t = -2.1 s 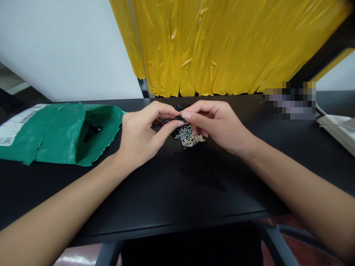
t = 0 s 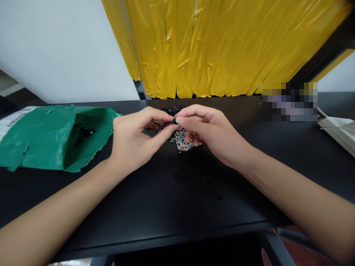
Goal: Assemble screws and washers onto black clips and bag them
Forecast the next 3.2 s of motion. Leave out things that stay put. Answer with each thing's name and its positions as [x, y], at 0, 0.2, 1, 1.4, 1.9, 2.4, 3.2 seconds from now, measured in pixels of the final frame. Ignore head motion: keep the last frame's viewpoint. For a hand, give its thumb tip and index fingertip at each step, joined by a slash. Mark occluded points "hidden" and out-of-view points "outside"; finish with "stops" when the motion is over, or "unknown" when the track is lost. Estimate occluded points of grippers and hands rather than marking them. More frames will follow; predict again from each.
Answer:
black plastic clip with screw: [172, 122] [173, 118] [182, 115] [179, 120] [176, 124] [174, 124] [177, 119]
left hand: [177, 127]/[174, 123] [174, 124]/[170, 120] [167, 111]/[170, 115] [176, 118]/[177, 118] [179, 118]/[175, 126] [174, 118]/[174, 131] [176, 122]/[175, 123]
right hand: [174, 119]/[176, 122] [173, 121]/[172, 117] [183, 108]/[176, 109] [179, 115]/[174, 112] [176, 122]/[172, 115] [176, 123]/[172, 118] [179, 120]/[175, 114]

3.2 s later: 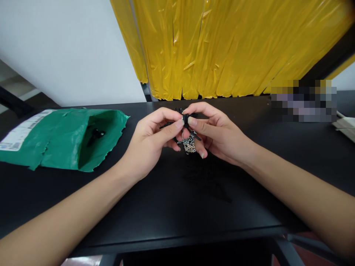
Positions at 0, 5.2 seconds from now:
left hand: [186, 124]/[185, 125] [190, 132]/[177, 129]

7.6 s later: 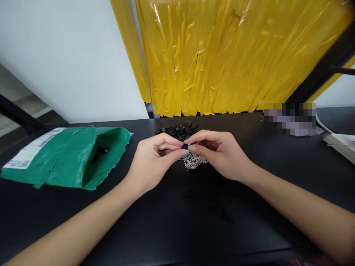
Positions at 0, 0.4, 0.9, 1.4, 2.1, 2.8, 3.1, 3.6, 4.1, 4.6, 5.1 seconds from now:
black plastic clip with screw: [186, 146] [186, 143] [189, 146] [194, 143] [191, 153] [191, 149] [190, 151] [192, 147] [193, 147] [191, 149] [194, 145]
left hand: [189, 153]/[183, 148] [183, 147]/[183, 144] [187, 152]/[185, 154] [184, 140]/[189, 145] [188, 150]/[190, 150] [190, 145]/[195, 148] [193, 147]/[190, 162] [191, 142]/[192, 152] [196, 150]/[196, 147] [195, 143]/[195, 158] [193, 143]/[196, 148]
right hand: [188, 148]/[183, 146] [188, 147]/[184, 140] [188, 151]/[184, 142] [193, 148]/[189, 139] [193, 156]/[190, 149] [193, 151]/[190, 144] [190, 154]/[190, 146] [192, 149]/[193, 142] [196, 149]/[195, 141] [192, 150]/[193, 144] [195, 147]/[194, 138]

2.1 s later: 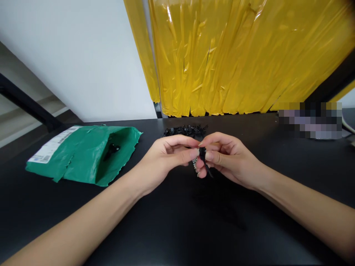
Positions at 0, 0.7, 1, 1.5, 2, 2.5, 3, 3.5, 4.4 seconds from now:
black plastic clip with screw: [202, 154] [202, 149] [202, 151] [203, 147] [205, 147] [203, 149] [206, 145] [203, 148] [202, 148]
left hand: [199, 150]/[201, 150] [201, 145]/[206, 149] [204, 147]/[202, 162] [202, 142]/[203, 153] [208, 150]/[208, 147] [207, 143]/[207, 159] [205, 143]/[208, 148] [204, 144]/[207, 156] [206, 146]/[208, 152]
right hand: [204, 156]/[201, 149] [204, 152]/[201, 144] [202, 154]/[201, 146] [204, 149]/[204, 142] [208, 150]/[207, 141] [204, 151]/[205, 144] [207, 147]/[206, 138] [204, 149]/[204, 143] [203, 150]/[204, 143]

